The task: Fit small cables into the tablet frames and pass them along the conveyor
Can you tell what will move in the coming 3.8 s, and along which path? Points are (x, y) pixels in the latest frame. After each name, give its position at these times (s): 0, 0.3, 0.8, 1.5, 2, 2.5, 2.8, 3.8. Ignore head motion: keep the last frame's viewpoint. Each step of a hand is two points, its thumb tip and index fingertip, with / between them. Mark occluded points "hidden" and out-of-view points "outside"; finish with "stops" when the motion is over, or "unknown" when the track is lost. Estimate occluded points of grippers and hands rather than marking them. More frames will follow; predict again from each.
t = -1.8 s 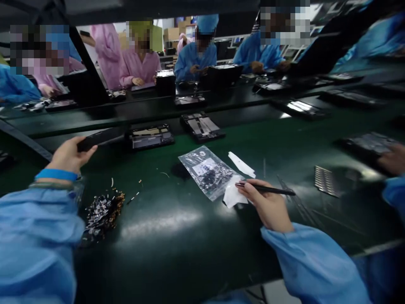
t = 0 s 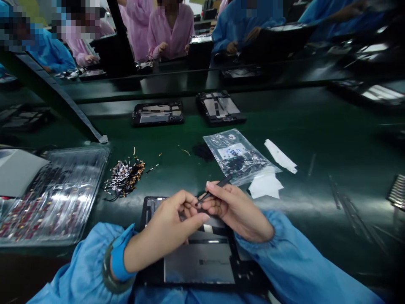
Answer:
black tweezers: (216, 187) (222, 184) (217, 189) (227, 189) (226, 189) (220, 202) (185, 219) (198, 203)
small flex cable: hidden hidden hidden hidden hidden (98, 177) (177, 190) (180, 192)
left hand: (209, 218)/(198, 211) (168, 194)/(162, 183) (124, 191)/(121, 186) (59, 201)/(48, 197) (58, 203)/(53, 203) (94, 192)/(97, 192) (172, 201)/(177, 199) (170, 204)/(171, 196)
right hand: (205, 182)/(204, 196) (203, 183)/(208, 187) (199, 189)/(203, 194) (202, 192)/(207, 193) (205, 192)/(206, 194) (203, 199)/(194, 199) (182, 204)/(174, 197) (181, 196)/(180, 203)

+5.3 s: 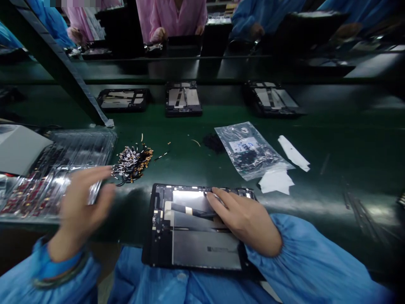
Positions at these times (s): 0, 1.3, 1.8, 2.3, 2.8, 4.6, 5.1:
black tablet frame: (199, 228) (199, 228) (199, 228) (206, 224) (160, 169) (242, 102) (219, 86)
black tablet frame: (184, 98) (184, 98) (184, 98) (184, 98) (184, 98) (144, 91) (132, 64)
black foam sheet: hidden hidden hidden (282, 257) (218, 226) (245, 128) hidden
small flex cable: (204, 191) (216, 195) (216, 195) (215, 192) hidden hidden hidden
right hand: (220, 202)/(210, 196) (239, 206)/(223, 198) (237, 206)/(222, 198) (263, 215)/(259, 223) (257, 216)/(250, 207) (281, 106)/(295, 126) (205, 80)/(209, 82)

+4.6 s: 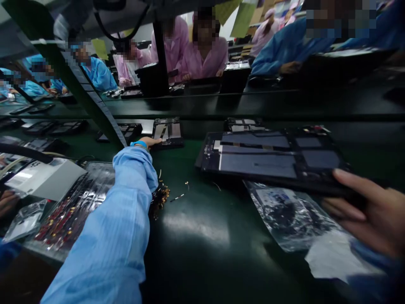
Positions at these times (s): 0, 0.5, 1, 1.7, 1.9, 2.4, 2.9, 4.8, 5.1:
black tablet frame: (272, 158) (248, 138) (181, 160) stops
black tablet frame: (168, 131) (161, 119) (209, 289) (215, 296) stops
black tweezers: hidden hidden outside (344, 246) (349, 248) (318, 261) (295, 256) hidden hidden
left hand: (158, 133)/(156, 136) (131, 113)/(138, 114) (181, 230)/(178, 232) (279, 250)/(273, 229) (278, 254)/(274, 236) (281, 280)/(270, 272) (207, 245)/(209, 228) (77, 224)/(81, 226) (65, 220)/(69, 218)
right hand: (327, 170)/(354, 198) (228, 126)/(232, 129) outside/(381, 240) (310, 231)/(306, 228) (315, 235)/(310, 233) (302, 254)/(291, 252) (263, 248)/(259, 248) unknown

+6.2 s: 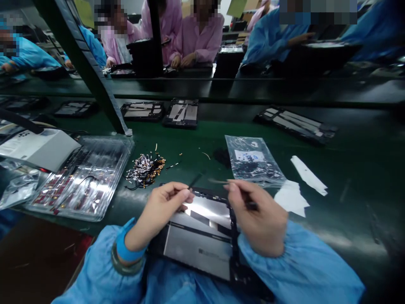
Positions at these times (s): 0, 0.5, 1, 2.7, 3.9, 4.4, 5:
black tablet frame: (201, 234) (201, 234) (201, 234) (201, 234) (201, 234) (206, 230) (141, 151)
black tweezers: (250, 203) (229, 189) (197, 225) hidden hidden (263, 244) (280, 229)
black foam sheet: hidden hidden hidden (230, 191) (230, 191) (230, 191) (208, 229)
small flex cable: (193, 183) (201, 183) (180, 195) (207, 197) (215, 202) (217, 202) hidden
left hand: (192, 194)/(193, 194) (194, 199)/(195, 200) (180, 197)/(185, 200) unknown
right hand: (225, 191)/(218, 187) (203, 182)/(199, 188) (190, 208)/(186, 213) (217, 207)/(210, 201) (235, 216)/(221, 207) (267, 229)/(248, 214) (265, 218)/(261, 215)

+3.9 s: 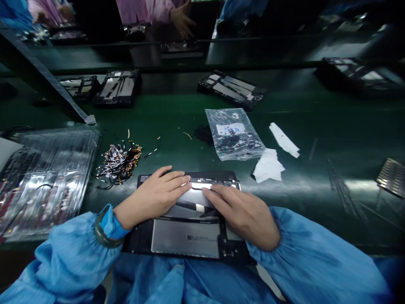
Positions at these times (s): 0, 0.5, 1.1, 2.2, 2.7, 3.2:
black tablet frame: (187, 217) (191, 218) (91, 148) (132, 167) (135, 171) (142, 176)
black tweezers: hidden (247, 220) (260, 200) (238, 217) (242, 197) (194, 182)
black foam sheet: (209, 175) (209, 175) (194, 218) (196, 219) (201, 218) (195, 234)
left hand: (179, 193)/(192, 187) (181, 189)/(187, 175) (156, 147)/(154, 174) (174, 187)/(159, 196) (180, 184)/(161, 198) (180, 182)/(176, 188)
right hand: (219, 198)/(205, 190) (250, 205)/(232, 193) (247, 193)/(243, 189) (225, 218)/(234, 213) (225, 192)/(228, 192) (177, 180)/(179, 182)

